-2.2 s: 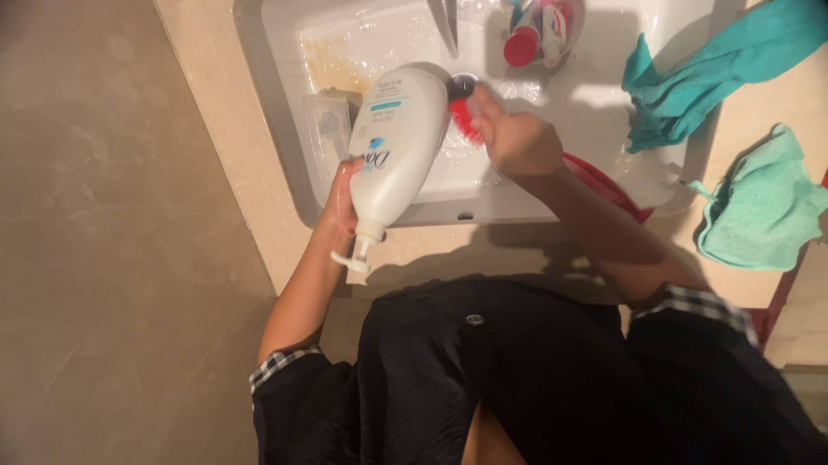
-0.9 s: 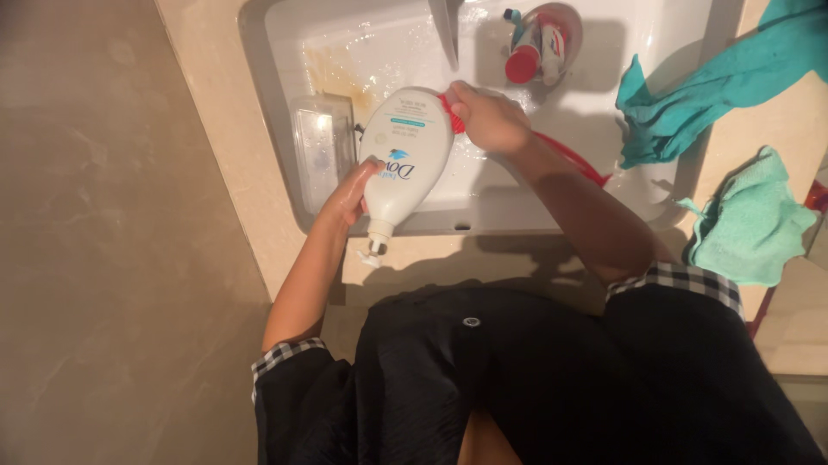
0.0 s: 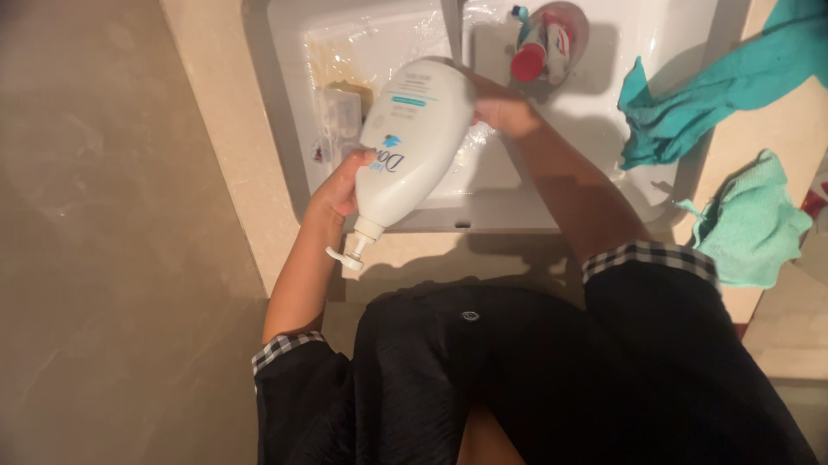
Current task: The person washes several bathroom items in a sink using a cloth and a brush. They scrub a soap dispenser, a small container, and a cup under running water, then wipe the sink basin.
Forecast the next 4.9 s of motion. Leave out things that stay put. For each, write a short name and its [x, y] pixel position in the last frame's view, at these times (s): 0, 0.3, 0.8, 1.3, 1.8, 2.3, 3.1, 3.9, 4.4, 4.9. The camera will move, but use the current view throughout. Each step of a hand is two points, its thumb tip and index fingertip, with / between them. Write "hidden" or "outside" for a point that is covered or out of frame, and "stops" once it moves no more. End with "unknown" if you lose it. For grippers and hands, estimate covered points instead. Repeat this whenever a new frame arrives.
white Dove pump bottle: [411, 139] [427, 109] [452, 71] [471, 72] [500, 54] [477, 51] [578, 15] [448, 142] [428, 185] [428, 134]
left hand: [375, 153]/[397, 156] [390, 122]/[406, 121] [446, 59]/[431, 55] [497, 45]/outside outside/[493, 17] [452, 15]/outside [466, 7]/outside [449, 192]/[449, 102] [447, 190]/[453, 143] [439, 169]/[408, 114]
right hand: [435, 88]/[419, 71] [463, 101]/[456, 95] outside/[440, 25] [472, 38]/[463, 54] [468, 76]/[495, 37] outside outside [438, 130]/[445, 138] [415, 206]/[377, 185] [461, 64]/[431, 82]

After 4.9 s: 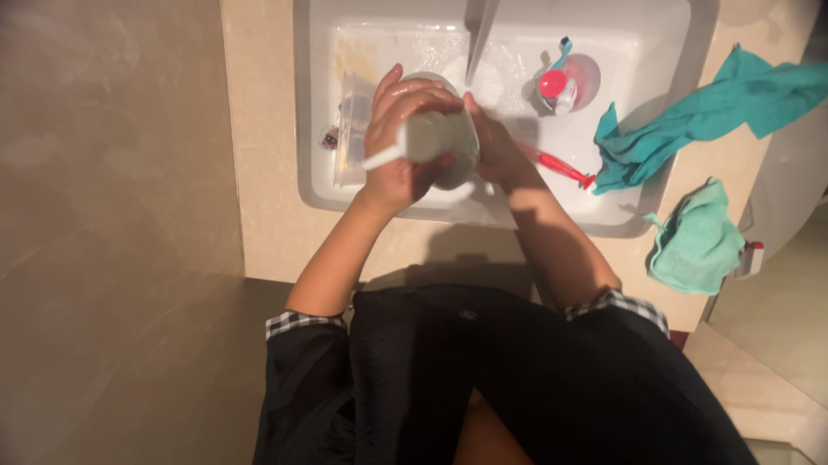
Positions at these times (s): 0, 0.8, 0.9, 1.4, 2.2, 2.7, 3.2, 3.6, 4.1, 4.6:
white Dove pump bottle: [440, 136] [311, 66] [273, 29] outside outside stops
translucent cup with cartoon print: [577, 81] [577, 81] [577, 81] [577, 81] [455, 62] [453, 75] [503, 35] [485, 49] [451, 68] [446, 50]
toothpaste tube with red cap: [554, 87] [554, 87] [554, 87] [554, 87] [477, 24] [520, 18] [582, 62] [545, 53] stops
light blue toothbrush: [561, 56] [561, 56] [561, 56] [561, 56] [448, 23] [500, 20] [614, 100] [563, 59] stops
left hand: [461, 151]/[441, 99] [239, 31]/[248, 18] outside outside [465, 86]/[438, 11] [470, 88]/[427, 51] [509, 38]/[497, 31] [480, 71]/[477, 21] [425, 32]/[444, 42] [435, 27]/[428, 29]
right hand: [473, 87]/[441, 100] [374, 68]/[359, 66] [365, 77]/[353, 75] [448, 93]/[447, 80] [455, 23]/[459, 2] outside [554, 54]/[579, 39] [464, 91]/[469, 79] [445, 69]/[440, 55] [449, 51]/[450, 44]

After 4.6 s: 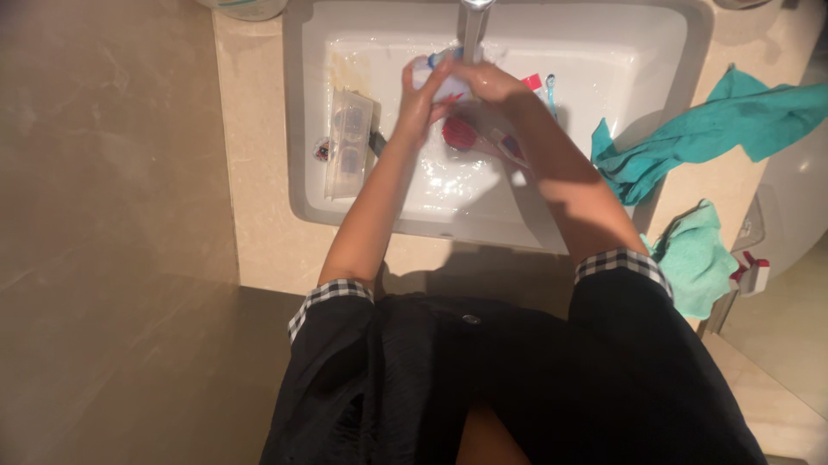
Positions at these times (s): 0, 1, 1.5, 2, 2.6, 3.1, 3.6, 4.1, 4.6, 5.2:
translucent cup with cartoon print: [444, 80] [475, 96] [463, 96] [419, 151] [429, 168] [461, 161] [461, 153] [425, 138] [421, 135] [578, 15]
toothpaste tube with red cap: [533, 87] hidden hidden [470, 95] [539, 123] [476, 141] [468, 140] [422, 124] [420, 117] outside
small white and red toothpaste tube: [510, 146] [510, 146] [510, 146] [510, 146] [510, 146] [506, 146] [504, 146] [471, 89] [517, 89] [585, 19]
left hand: [432, 61]/[426, 60] [470, 106]/[463, 74] [473, 101]/[474, 98] [406, 131]/[433, 148] [417, 141]/[449, 152] [450, 192]/[444, 137] [463, 180]/[442, 123] [442, 166]/[399, 117] [433, 164]/[397, 114] [589, 53]/outside
right hand: [446, 83]/[448, 75] [475, 72]/[496, 44] [520, 91]/[527, 66] [460, 87]/[474, 55] [524, 107]/[535, 75] [473, 134]/[475, 96] [494, 140]/[504, 134] [467, 93]/[480, 67] [524, 93]/[527, 72] [539, 116]/[569, 90]

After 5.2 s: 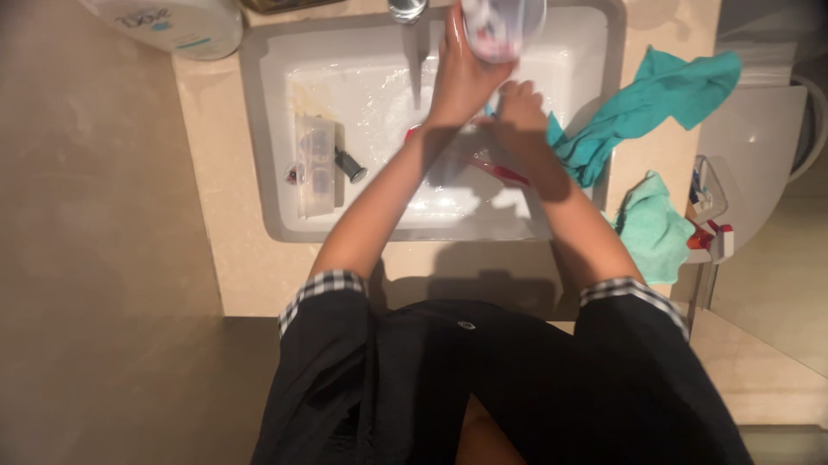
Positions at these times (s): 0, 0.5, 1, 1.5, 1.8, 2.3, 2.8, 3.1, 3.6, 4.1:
light blue toothbrush: [494, 114] [559, 50] outside [501, 143] hidden hidden hidden hidden hidden hidden
small white patterned cup: outside outside [550, 55] [468, 112] [429, 112] [432, 90] [423, 118] [417, 114] [419, 95] [426, 121]
bunch of toothbrushes: hidden hidden hidden [468, 93] [439, 85] [489, 75] [482, 115] [452, 126] [438, 124] [468, 133]
left hand: [515, 61]/outside outside [549, 94]/[567, 52] [484, 141]/[455, 66] [435, 148]/[420, 86] [443, 124]/[417, 72] [408, 89]/[437, 111] [433, 138]/[406, 88] [416, 126]/[429, 130] [440, 134]/[434, 116]
right hand: [485, 122]/[509, 94] [535, 60]/[554, 34] outside [494, 139]/[503, 112] [413, 106]/[432, 54] [484, 45]/[488, 42] [466, 85]/[460, 81] [427, 126]/[422, 101] [428, 121]/[421, 111] [440, 105]/[437, 107]

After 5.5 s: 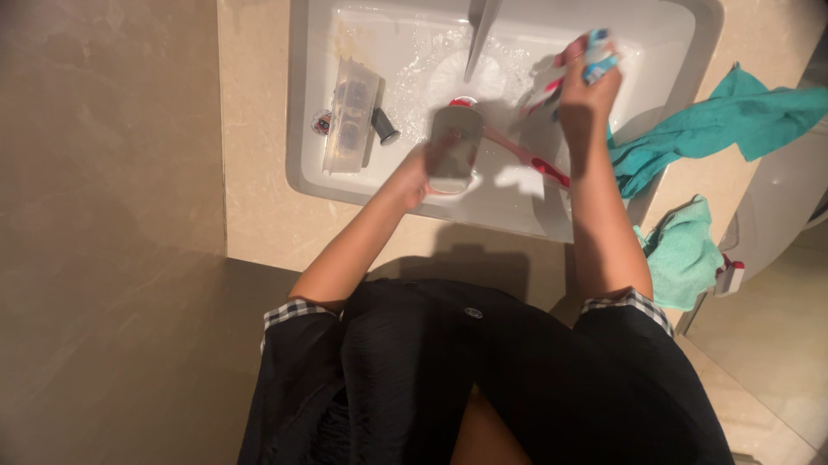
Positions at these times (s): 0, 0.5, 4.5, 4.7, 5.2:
red long-handled scrub brush: [512, 147] [512, 147] [512, 147] [512, 147] [517, 130]
small white patterned cup: [452, 149] [503, 124] hidden hidden hidden
bunch of toothbrushes: [576, 75] [552, 89] hidden hidden hidden
dark teal cloth: [709, 124] [709, 124] [692, 115] [637, 122] [416, 177]
left hand: [461, 140]/[464, 133] [504, 155]/[492, 91] unknown
right hand: [575, 47]/[573, 47] [542, 56]/[551, 52] [700, 129]/[745, 119] [666, 111]/[663, 97] [509, 138]/[515, 128]

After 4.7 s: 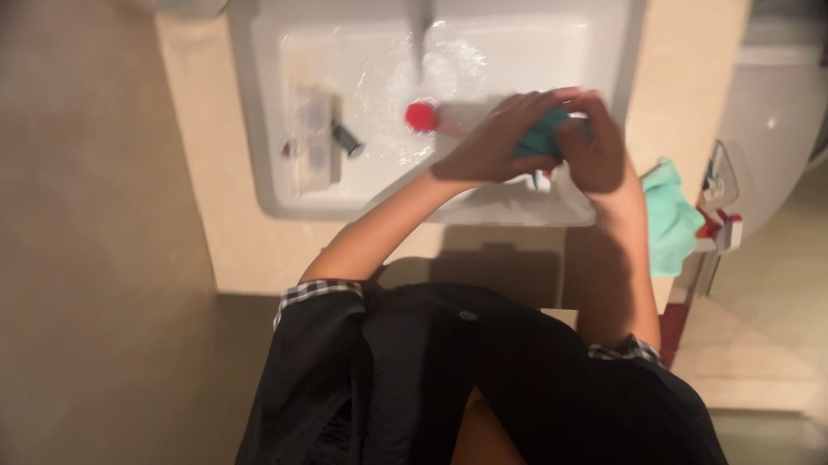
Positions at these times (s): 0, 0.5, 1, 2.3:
red long-handled scrub brush: [459, 132] [450, 152] [426, 137] [413, 132]
dark teal cloth: [543, 134] [349, 216] [320, 251] [320, 251]
clear rectangular plastic container: [313, 137] [313, 137] [288, 141] [346, 113]
left hand: [554, 166]/[565, 93] [341, 235]/[334, 192] [288, 196]/[253, 181] [299, 189]/[304, 183]
right hand: [559, 124]/[556, 110] [448, 158]/[453, 147] [425, 135]/[419, 114] [365, 32]/[348, 42]

